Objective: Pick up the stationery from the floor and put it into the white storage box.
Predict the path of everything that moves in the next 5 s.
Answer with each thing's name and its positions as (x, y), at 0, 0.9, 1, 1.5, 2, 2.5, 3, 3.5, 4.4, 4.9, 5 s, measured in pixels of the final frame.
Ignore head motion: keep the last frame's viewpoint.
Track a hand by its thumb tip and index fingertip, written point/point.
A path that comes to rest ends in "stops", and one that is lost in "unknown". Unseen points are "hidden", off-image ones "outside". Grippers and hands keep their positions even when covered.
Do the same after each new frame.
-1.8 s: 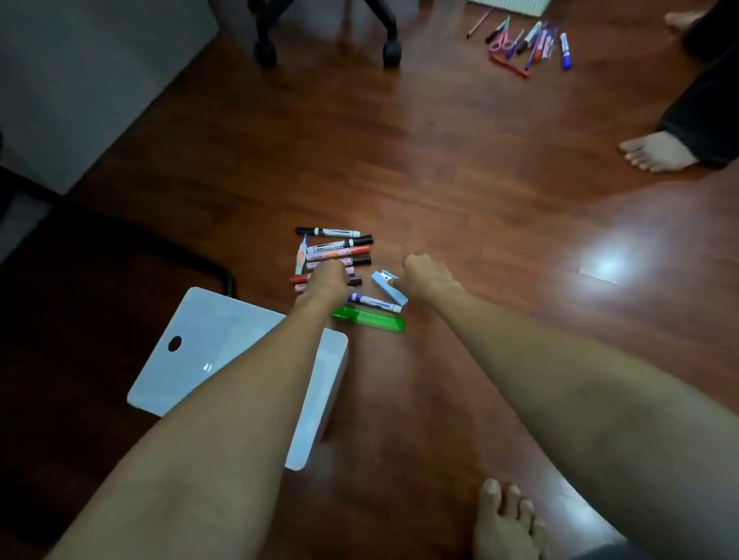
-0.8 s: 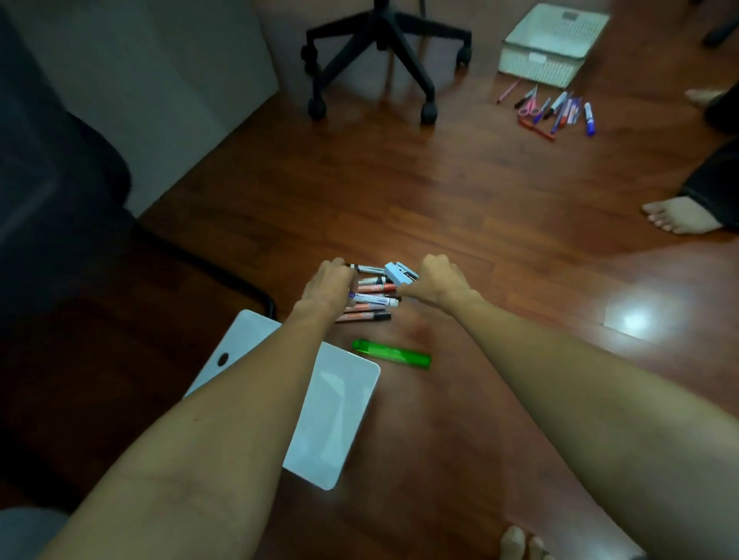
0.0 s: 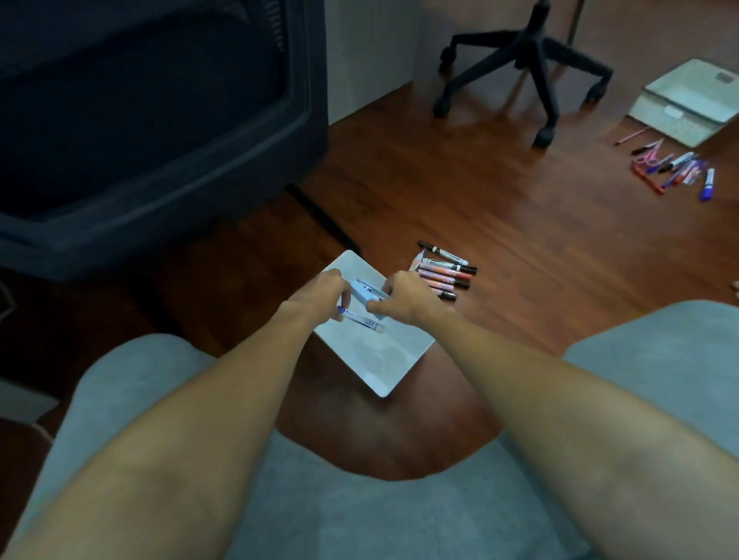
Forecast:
white marker with blue cap: (360, 319) (359, 362) stops
light blue stapler: (368, 292) (358, 334) stops
green ruler: (449, 330) (449, 330) (449, 330) (439, 326) (443, 314) (419, 252) (370, 275) (388, 337) stops
orange marker with black cap: (434, 292) (434, 292) (434, 292) (436, 291) (438, 277) (390, 233) (336, 301) (351, 335) stops
orange marker with red cap: (432, 284) (432, 284) (432, 284) (432, 284) (432, 284) (432, 284) (432, 284) (433, 285) (435, 286) (429, 279) (433, 264)
orange marker with black cap: (443, 278) (443, 278) (443, 278) (443, 278) (443, 278) (443, 278) (443, 278) (443, 278) (443, 278) (451, 272) (452, 264)
left hand: (339, 319)/(344, 308) (406, 248)/(406, 247) (414, 251)/(414, 250) (426, 291)/(422, 285) (425, 277)/(421, 275) (381, 247)/(371, 248) (339, 313)/(324, 314) (347, 271)/(333, 272) (425, 285)/(424, 275) (418, 275)/(418, 269) (417, 263)/(415, 258)
right hand: (371, 305)/(387, 308) (457, 275)/(455, 277) (458, 288)/(460, 290) (454, 343)/(463, 329) (469, 325)/(468, 320) (442, 260)/(442, 263) (383, 283)/(380, 283) (398, 265)/(399, 272) (462, 287)/(458, 282) (474, 283)/(474, 278) (476, 275)/(475, 270)

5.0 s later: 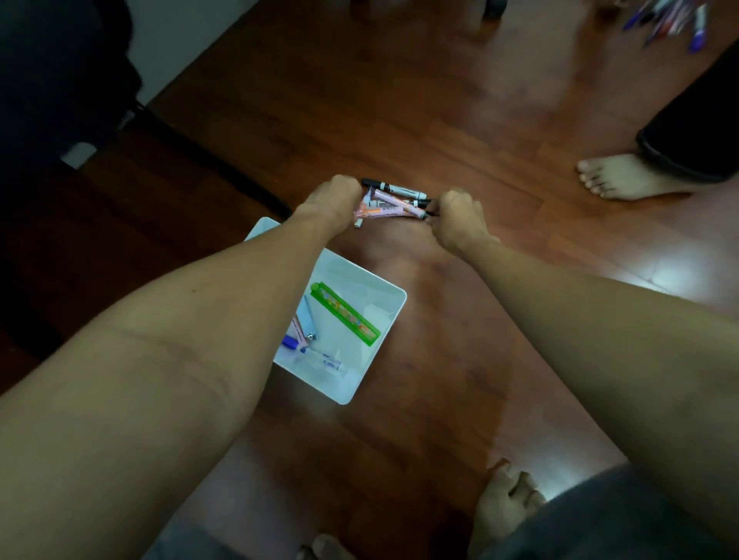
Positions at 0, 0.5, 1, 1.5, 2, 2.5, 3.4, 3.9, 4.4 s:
orange marker with red cap: (379, 211) (303, 272) (320, 363) stops
orange marker with black cap: (403, 206) (312, 258) (354, 304) stops
orange marker with red cap: (401, 214) (401, 214) (401, 214) (401, 214) (401, 214) (399, 219) (330, 265) (332, 305) (332, 305)
white correction pen: (364, 206) (364, 206) (364, 206) (364, 206) (364, 206) (350, 194) (299, 270) (334, 321) (334, 321)
left hand: (356, 217)/(354, 210) (272, 290)/(273, 281) (277, 310)/(280, 305) (336, 204)/(326, 206) (367, 217)/(346, 211) (352, 211)/(332, 204) (300, 294)/(278, 303) (311, 194)/(302, 212) (376, 185)/(369, 189)
right hand: (434, 215)/(432, 208) (331, 275)/(328, 275) (336, 289)/(340, 274) (407, 214)/(405, 209) (419, 213)/(416, 211) (408, 238)/(420, 232) (332, 300)/(347, 299) (381, 211)/(393, 216) (444, 178)/(452, 186)

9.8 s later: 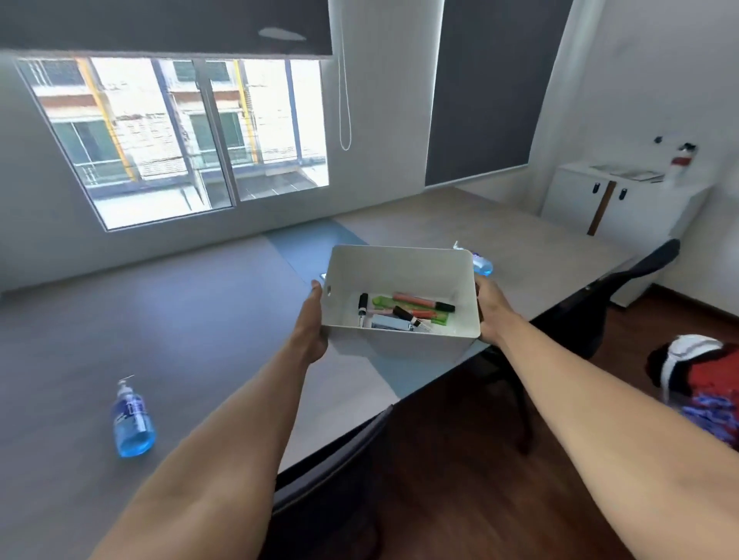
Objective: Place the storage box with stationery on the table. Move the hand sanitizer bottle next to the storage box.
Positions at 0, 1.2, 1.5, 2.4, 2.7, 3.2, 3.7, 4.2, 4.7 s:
blue hand sanitizer pump bottle: (133, 423) (133, 423) (133, 423) (133, 423) (133, 423) (133, 423) (145, 426) (138, 390) (148, 405)
left hand: (319, 280)/(351, 287) (165, 348)/(196, 346) (183, 359)/(207, 367) (189, 335)/(196, 360) (164, 337)/(143, 338) (61, 382)/(44, 394) (127, 421)/(133, 431) (128, 405)/(120, 397) (141, 415)/(129, 406)
right hand: (460, 276)/(443, 282) (283, 301)/(285, 319) (294, 315)/(293, 338) (275, 304)/(284, 317) (251, 302)/(268, 299) (125, 351)/(140, 343) (135, 412)/(141, 426) (127, 393)/(135, 373) (136, 406)/(142, 383)

